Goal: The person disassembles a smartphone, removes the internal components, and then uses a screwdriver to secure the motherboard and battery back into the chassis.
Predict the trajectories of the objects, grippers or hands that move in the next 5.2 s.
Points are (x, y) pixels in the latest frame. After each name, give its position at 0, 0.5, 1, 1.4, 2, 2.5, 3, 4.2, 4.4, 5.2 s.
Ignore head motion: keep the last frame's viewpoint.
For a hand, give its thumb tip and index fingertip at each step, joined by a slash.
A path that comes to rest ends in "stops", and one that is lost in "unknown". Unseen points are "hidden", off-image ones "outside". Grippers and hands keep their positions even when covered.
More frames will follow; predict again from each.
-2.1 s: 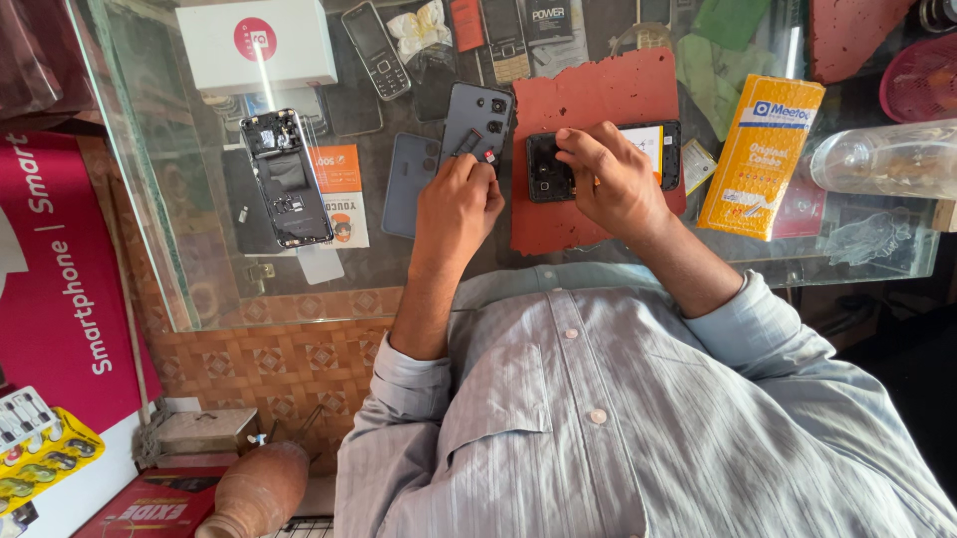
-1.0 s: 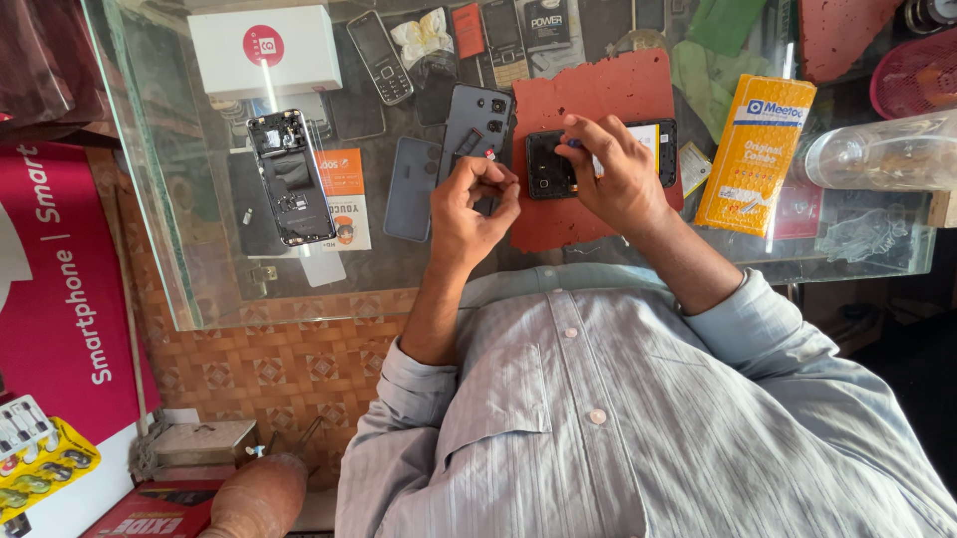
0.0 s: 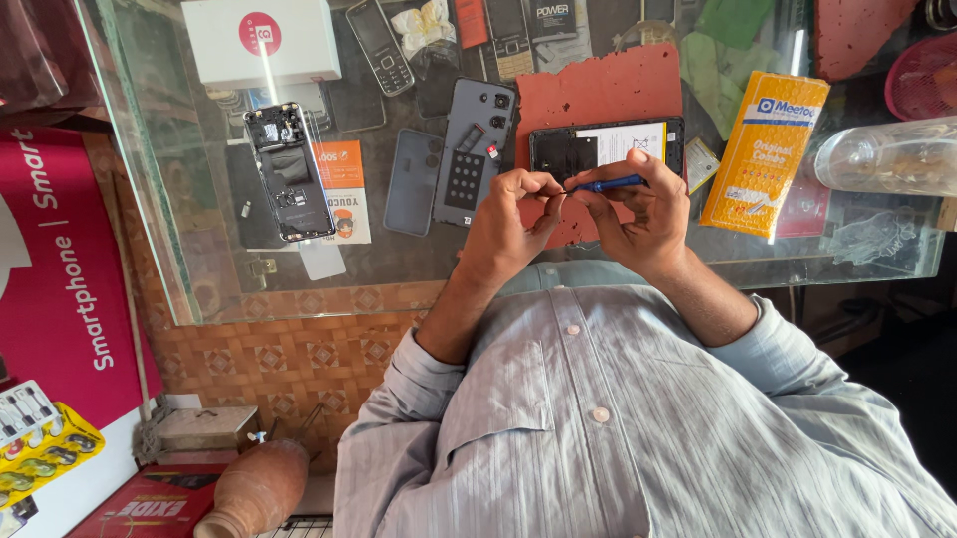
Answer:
blue precision screwdriver: (610, 184) (555, 171) (545, 152) (541, 153) hidden hidden hidden hidden hidden hidden
left hand: (562, 198)/(532, 182) (541, 180)/(514, 163) (518, 172)/(502, 142) (519, 174)/(503, 145) (463, 158)/(460, 143) (489, 165)/(490, 154) (490, 172)/(488, 159) (493, 163)/(483, 163) (496, 167)/(483, 162) (519, 178)/(499, 157)
right hand: (584, 195)/(634, 150) (560, 180)/(561, 142) (555, 161)/(550, 120) (548, 161)/(538, 125) (526, 165)/(523, 136) (531, 162)/(520, 137) (537, 165)/(528, 143) (544, 161)/(521, 143) (533, 169)/(521, 147) (542, 159)/(529, 138)

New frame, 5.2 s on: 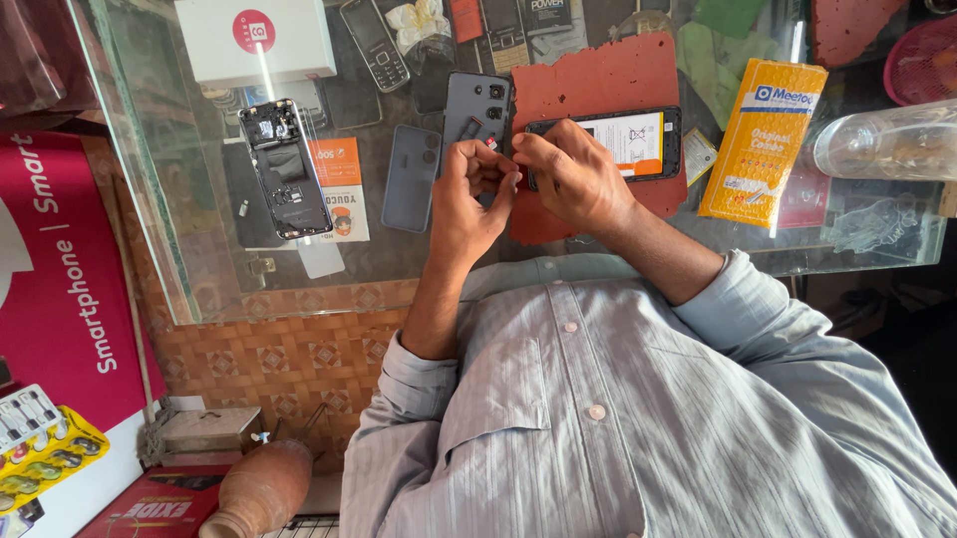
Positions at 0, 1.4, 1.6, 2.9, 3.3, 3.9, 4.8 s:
blue precision screwdriver: hidden hidden hidden (627, 185) (675, 164) (734, 139) (703, 142)
left hand: (515, 175)/(494, 154) (521, 176)/(499, 160) (521, 178)/(497, 159) (582, 185)/(548, 160) (633, 177)/(621, 132) (648, 174)/(669, 113) (642, 173)/(654, 119)
right hand: (537, 155)/(522, 135) (522, 162)/(524, 143) (537, 174)/(523, 158) (607, 187)/(643, 147) (671, 170)/(693, 128) (720, 143)/(775, 113) (688, 143)/(727, 107)

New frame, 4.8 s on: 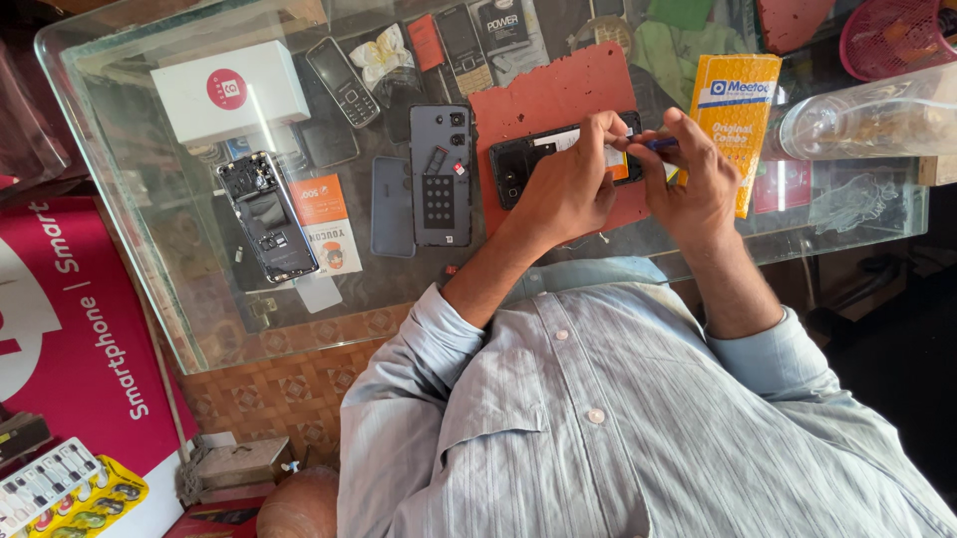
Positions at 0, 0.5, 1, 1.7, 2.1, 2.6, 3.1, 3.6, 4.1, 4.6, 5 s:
blue precision screwdriver: (658, 143) (649, 141) (659, 139) (653, 141) (657, 140) (646, 146) (660, 140) (664, 138) (654, 145) (705, 154) (694, 206)
left hand: (609, 178)/(612, 125) (619, 193)/(604, 151) (621, 190)/(610, 151) (620, 190)/(608, 149) (619, 189)/(609, 148) (620, 189)/(608, 149) (509, 154)/(504, 144) (466, 183)/(461, 178) (467, 185)/(457, 186) (559, 203)/(531, 184) (622, 204)/(593, 178)
right hand: (646, 145)/(673, 108) (633, 145)/(663, 114) (639, 137)/(663, 108) (638, 138)/(656, 115) (637, 136)/(663, 110) (634, 145)/(651, 128) (643, 138)/(668, 117) (647, 140)/(675, 111) (651, 152)/(659, 121) (680, 157)/(744, 126) (668, 207)/(751, 182)

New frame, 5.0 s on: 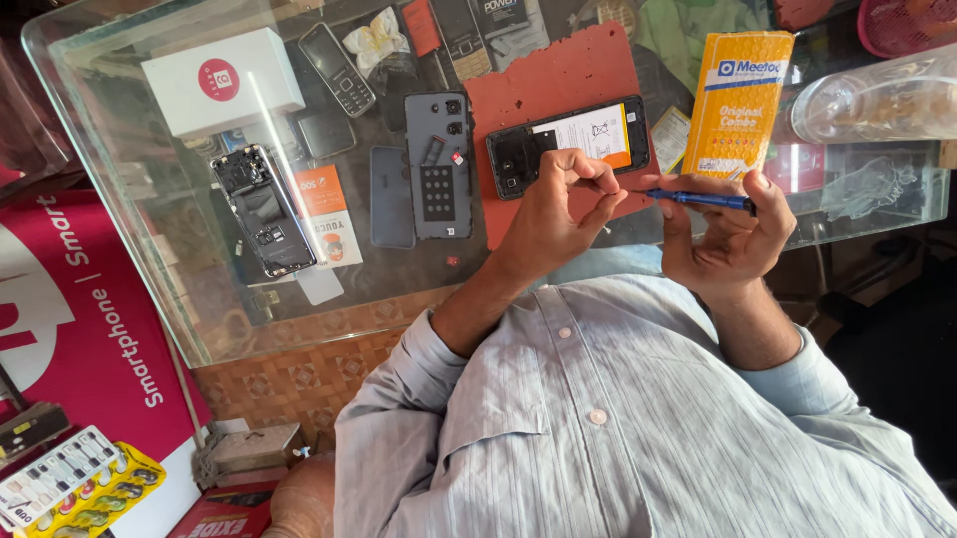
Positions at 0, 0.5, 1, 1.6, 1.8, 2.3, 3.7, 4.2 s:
blue precision screwdriver: (697, 199) (681, 199) (659, 184) (680, 95) (675, 97) (661, 94) (666, 93) (673, 93)
left hand: (622, 196)/(591, 170) (623, 193)/(597, 166) (627, 170)/(604, 145) (616, 125)/(632, 85) (612, 128)/(629, 85) (637, 190)/(609, 98) (630, 178)/(625, 122) (631, 177)/(623, 122)
right hand: (669, 199)/(756, 175) (658, 199)/(729, 178) (652, 185)/(686, 156) (677, 106)/(711, 58) (675, 107)/(705, 60) (659, 105)/(672, 54) (664, 96)/(682, 51) (650, 96)/(686, 57)

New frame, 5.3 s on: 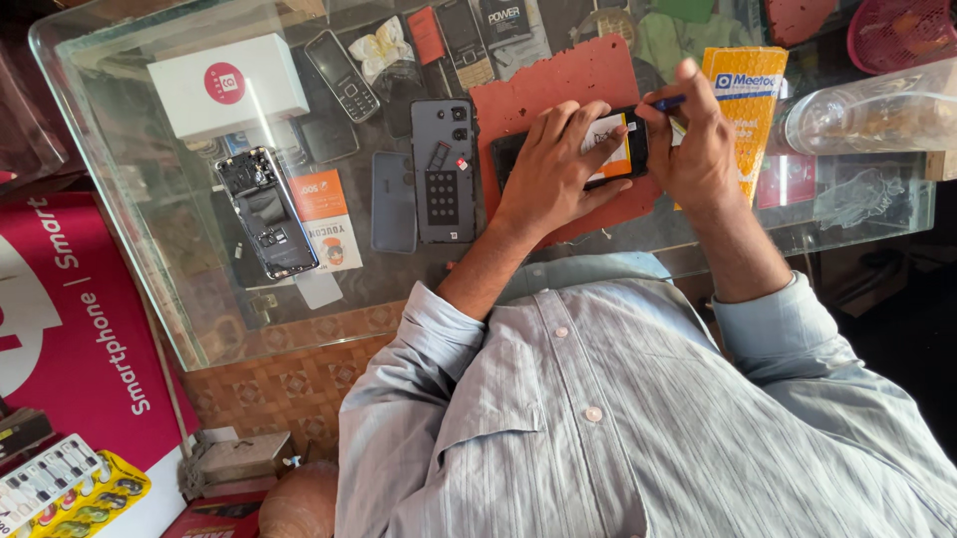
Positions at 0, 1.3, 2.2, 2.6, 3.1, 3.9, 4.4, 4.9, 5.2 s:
blue precision screwdriver: (665, 103) (658, 97) (656, 91) (647, 96) (653, 100) (623, 186) (598, 198) (681, 162) (675, 162)
left hand: (627, 183)/(621, 129) (521, 150)/(522, 128) (471, 181)/(464, 185) (471, 183)/(461, 182) (470, 191)/(457, 191) (557, 206)/(516, 195) (565, 202)/(530, 191) (639, 171)/(621, 137) (623, 179)/(632, 135)
right hand: (653, 106)/(690, 70) (656, 102)/(659, 64) (645, 94)/(653, 57) (642, 106)/(649, 66) (663, 107)/(661, 76) (605, 200)/(670, 176) (589, 204)/(628, 192) (672, 168)/(711, 163) (675, 170)/(708, 160)

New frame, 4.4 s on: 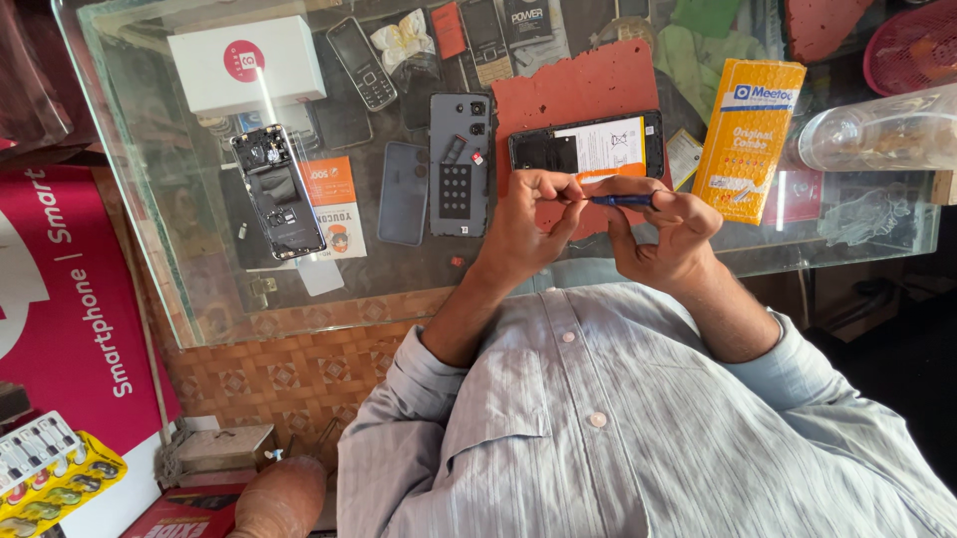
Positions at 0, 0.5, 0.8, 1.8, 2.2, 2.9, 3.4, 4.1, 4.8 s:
blue precision screwdriver: (622, 200) (704, 171) (696, 171) (693, 171) (703, 169) (692, 175) (691, 174) (696, 174) (690, 181)
left hand: (583, 203)/(550, 190) (656, 178)/(643, 143) (639, 185)/(653, 142) (640, 187)/(650, 142) (655, 194)/(651, 140) (654, 186)/(652, 147) stops
right hand: (610, 206)/(657, 195) (692, 176)/(737, 173) (693, 179)/(731, 170) (679, 174)/(731, 165) (678, 172)/(730, 167) (667, 168)/(720, 172) (670, 175)/(720, 178) (675, 170)/(722, 179) (671, 179)/(715, 189)

